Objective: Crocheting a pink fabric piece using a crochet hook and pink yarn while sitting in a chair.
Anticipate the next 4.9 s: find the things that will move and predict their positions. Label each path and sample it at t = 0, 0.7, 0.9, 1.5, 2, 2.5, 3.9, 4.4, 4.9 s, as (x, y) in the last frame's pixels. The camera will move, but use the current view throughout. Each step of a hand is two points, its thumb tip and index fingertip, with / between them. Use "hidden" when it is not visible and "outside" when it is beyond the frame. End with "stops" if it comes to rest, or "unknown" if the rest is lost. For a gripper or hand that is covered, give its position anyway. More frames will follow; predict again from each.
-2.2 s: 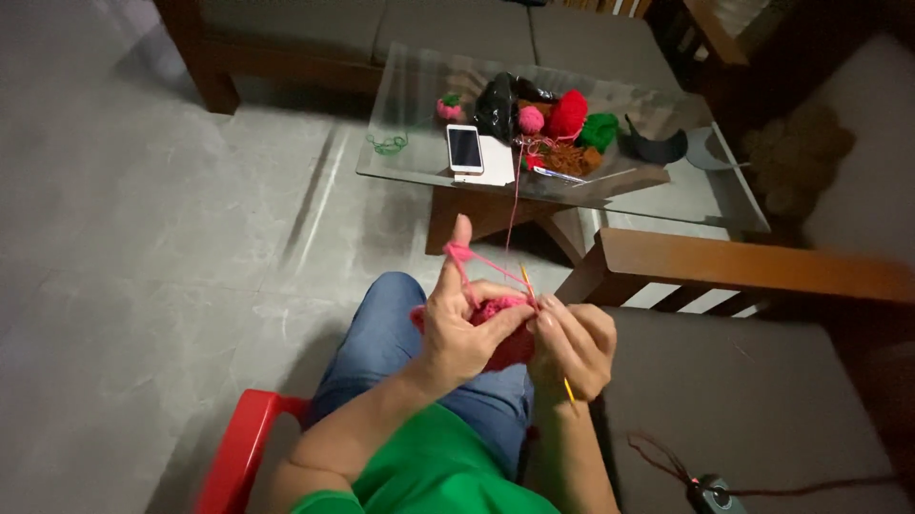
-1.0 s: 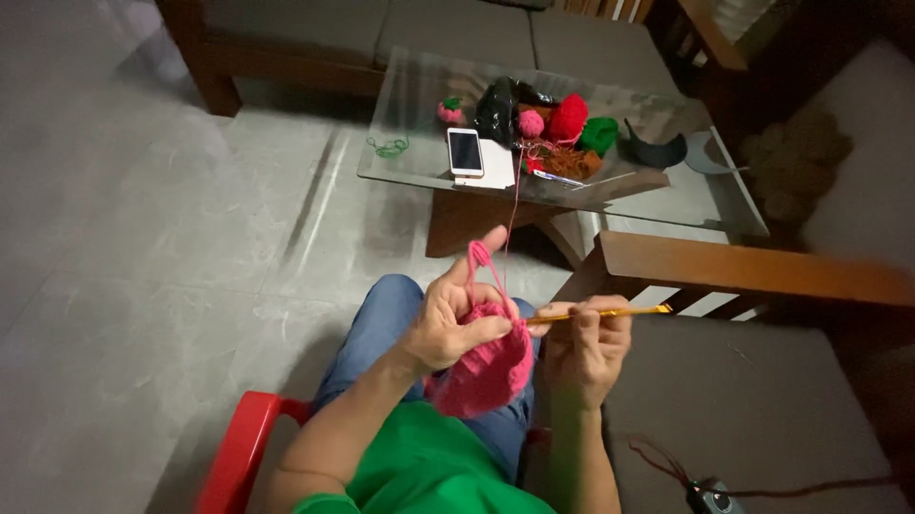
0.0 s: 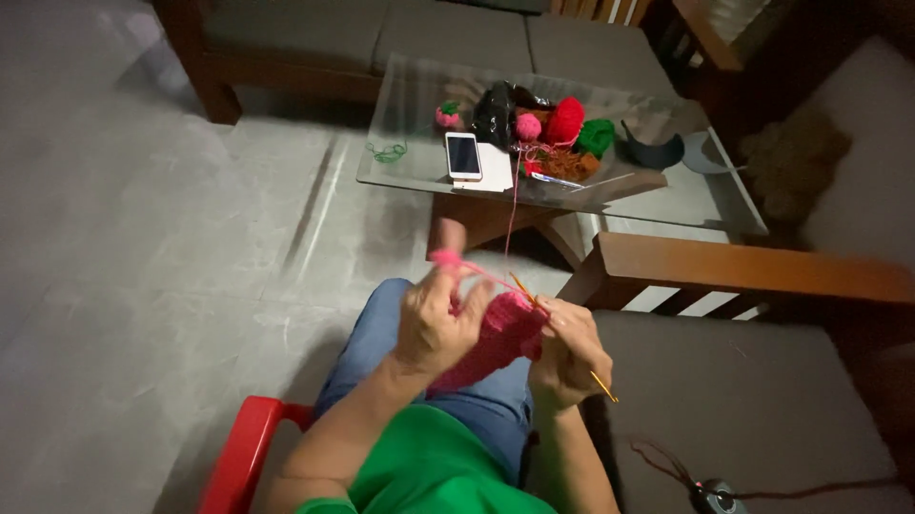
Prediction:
gold crochet hook: (563, 337) (574, 344) (580, 359) (559, 339) (585, 330) (604, 336) (545, 336) (589, 334) (589, 343)
pink crocheted fabric piece: (493, 340) (505, 335) (503, 344) (499, 357) (497, 351) (481, 357) (496, 353) (490, 354) (480, 367)
left hand: (498, 284)/(482, 275) (526, 311)/(497, 240) (527, 314)/(502, 244) (525, 326)/(506, 256) (521, 330)/(501, 257) (516, 329)/(522, 279) (532, 320)/(509, 257) (515, 317)/(506, 262) (508, 321)/(506, 276)
right hand: (544, 328)/(547, 322) (560, 336)/(550, 327) (570, 343)/(541, 312) (539, 336)/(539, 328) (575, 327)/(565, 318) (593, 331)/(581, 330) (521, 331)/(530, 325) (568, 330)/(563, 320) (573, 340)/(567, 331)

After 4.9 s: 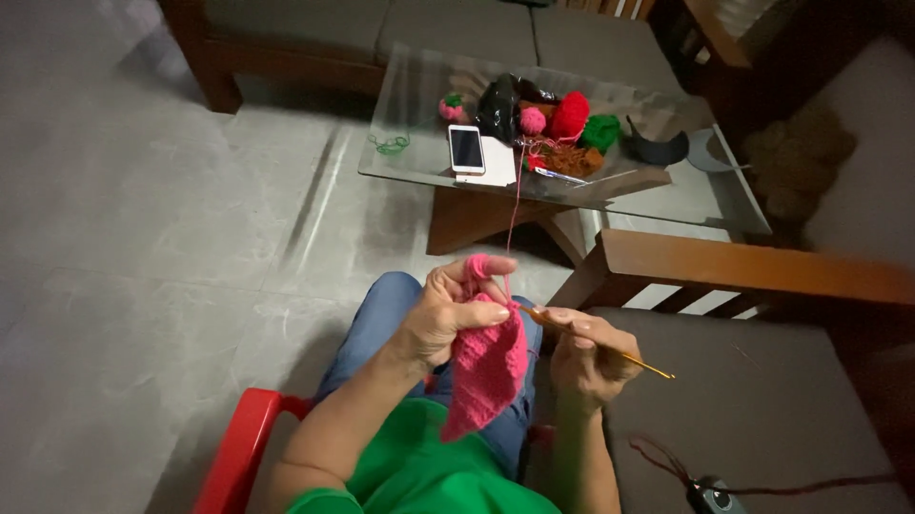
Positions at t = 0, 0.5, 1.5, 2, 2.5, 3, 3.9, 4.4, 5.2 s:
gold crochet hook: (596, 341) (607, 337) (559, 304) (594, 295) (571, 339) (581, 306) (582, 324) (532, 347) (583, 310)
pink crocheted fabric piece: (486, 364) (483, 364) (495, 336) (546, 369) (526, 327) (501, 362) (493, 343) (487, 354) (494, 354)
left hand: (515, 318)/(513, 272) (511, 322)/(512, 298) (514, 297)/(478, 237) (494, 291)/(469, 293) (540, 313)/(517, 238) (540, 336)/(536, 263) (506, 317)/(520, 281) (512, 302)/(504, 257) (512, 311)/(512, 293)
right hand: (580, 338)/(575, 329) (592, 336)/(586, 327) (545, 297)/(542, 300) (585, 290)/(576, 296) (542, 311)/(542, 311) (596, 304)/(576, 301) (578, 320)/(570, 318) (510, 326)/(517, 321) (590, 306)/(574, 310)

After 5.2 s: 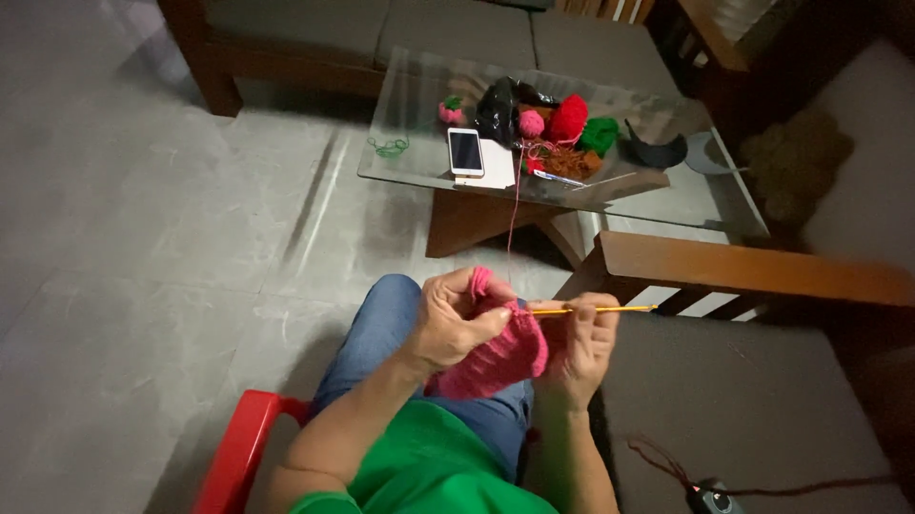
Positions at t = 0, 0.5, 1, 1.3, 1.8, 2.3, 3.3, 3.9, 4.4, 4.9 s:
gold crochet hook: (583, 310) (569, 306) (549, 322) (593, 321) (597, 312) (572, 319) (571, 338) (600, 337) (609, 333) (607, 317)
pink crocheted fabric piece: (495, 354) (501, 351) (493, 354) (491, 354) (482, 366) (510, 357) (515, 359) (501, 353) (472, 368) (495, 347)
left hand: (513, 310)/(512, 293) (525, 310)/(489, 226) (521, 306)/(475, 229) (518, 316)/(474, 223) (515, 331)/(517, 259) (535, 327)/(498, 242) (540, 320)/(514, 249) (518, 306)/(500, 245) (519, 349)/(533, 285) (516, 321)/(535, 278)
right hand: (590, 306)/(574, 310) (569, 304)/(555, 300) (523, 318)/(533, 314) (585, 319)/(571, 310) (597, 308)/(584, 310) (564, 315)/(557, 310) (554, 337)/(553, 325) (588, 335)/(579, 322) (595, 328)/(587, 323) (588, 310)/(581, 313)

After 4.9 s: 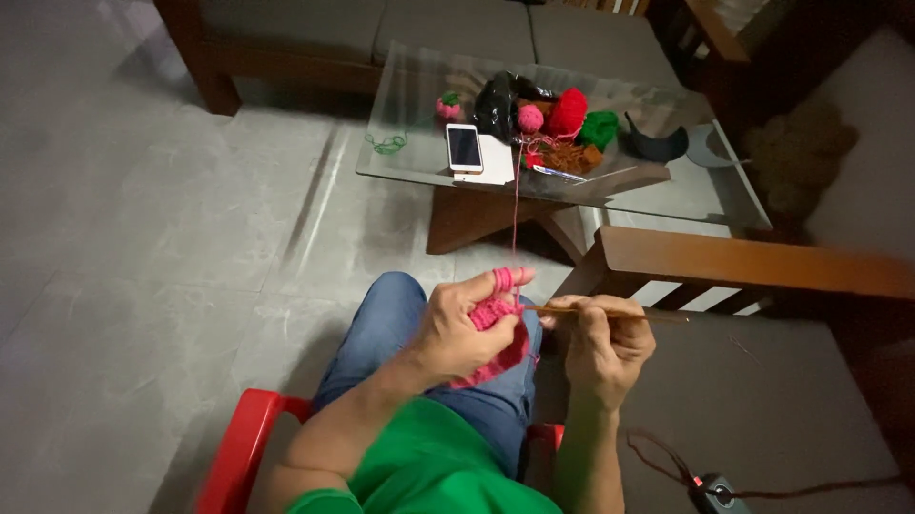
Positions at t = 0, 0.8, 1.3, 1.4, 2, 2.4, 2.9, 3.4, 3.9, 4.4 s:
gold crochet hook: (606, 313) (589, 304) (576, 292) (571, 290) (592, 296) (577, 322) (569, 302) (595, 298) (584, 327) (538, 331)
pink crocheted fabric piece: (493, 344) (489, 362) (497, 361) (515, 378) (528, 375) (519, 339) (504, 347) (486, 355) (486, 348) (489, 337)
left hand: (514, 317)/(533, 274) (524, 334)/(523, 287) (520, 315)/(510, 304) (501, 314)/(482, 317) (488, 291)/(470, 295) (535, 321)/(510, 242) (531, 315)/(514, 245) (522, 315)/(520, 260) (508, 302)/(501, 260) (517, 300)/(501, 246)
right hand: (587, 306)/(580, 309) (586, 299)/(579, 302) (563, 286)/(557, 293) (561, 285)/(557, 292) (583, 289)/(578, 296) (571, 306)/(564, 315) (569, 295)/(567, 301) (601, 294)/(590, 296) (566, 318)/(563, 324) (514, 315)/(521, 313)

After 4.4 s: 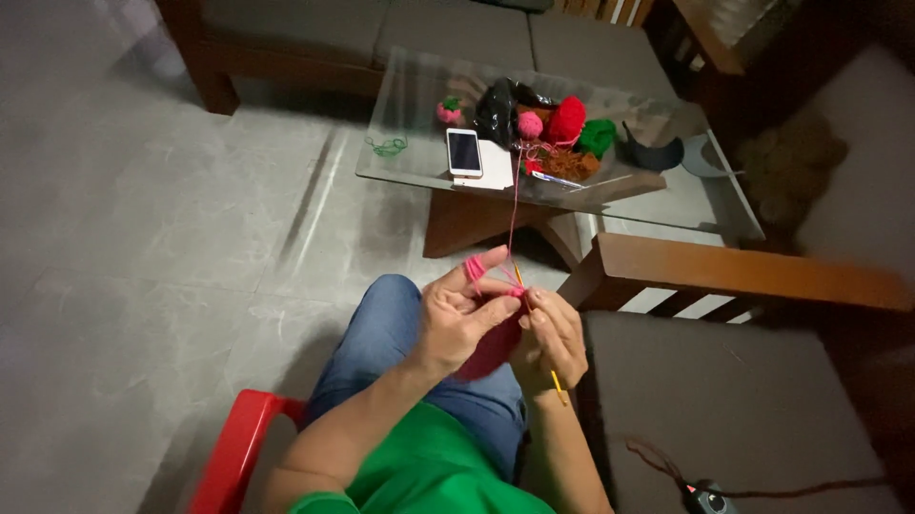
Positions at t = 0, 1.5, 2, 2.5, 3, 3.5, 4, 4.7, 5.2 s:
gold crochet hook: (540, 334) (572, 325) (559, 320) (603, 333) (588, 315) (569, 313) (569, 308) (598, 330) (600, 334)
pink crocheted fabric piece: (492, 340) (500, 364) (488, 360) (477, 354) (485, 363) (509, 349) (511, 356) (494, 347) (458, 369)
left hand: (520, 303)/(504, 249) (524, 317)/(476, 227) (516, 313)/(471, 219) (511, 315)/(490, 230) (510, 310)/(500, 239) (513, 297)/(487, 232) (531, 321)/(474, 219) (512, 306)/(481, 225) (503, 339)/(518, 275)
right hand: (517, 318)/(524, 317) (542, 310)/(547, 313) (544, 316)/(553, 312) (595, 323)/(590, 325) (590, 312)/(582, 310) (560, 305)/(561, 304) (573, 302)/(564, 300) (583, 323)/(579, 315) (586, 329)/(581, 327)

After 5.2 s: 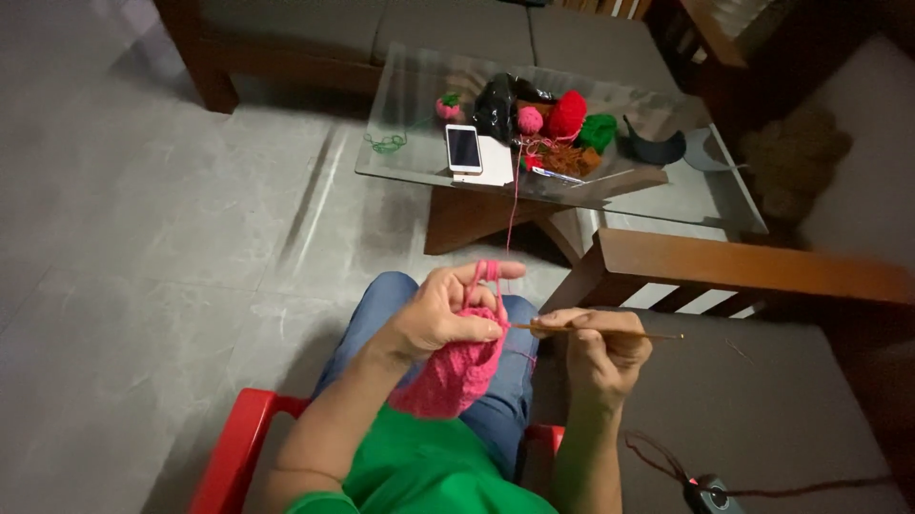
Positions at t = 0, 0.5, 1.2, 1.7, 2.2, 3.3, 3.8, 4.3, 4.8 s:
gold crochet hook: (599, 331) (555, 297) (551, 326) (565, 285) (586, 294) (541, 326) (584, 316) (566, 302) (558, 311)
pink crocheted fabric piece: (456, 367) (494, 350) (515, 311) (504, 332) (480, 357) (476, 351) (479, 360) (499, 356) (509, 365)
left hand: (501, 337)/(516, 272) (519, 304)/(501, 242) (537, 313)/(514, 249) (521, 307)/(506, 248) (520, 314)/(516, 272) (508, 305)/(492, 242) (515, 321)/(516, 275) (505, 308)/(503, 295) (530, 356)/(486, 220)
right hand: (584, 326)/(579, 324) (551, 287)/(550, 296) (533, 310)/(536, 313) (583, 287)/(569, 283) (598, 291)/(584, 293) (526, 325)/(530, 313) (588, 316)/(576, 317) (566, 295)/(560, 296) (565, 305)/(558, 305)

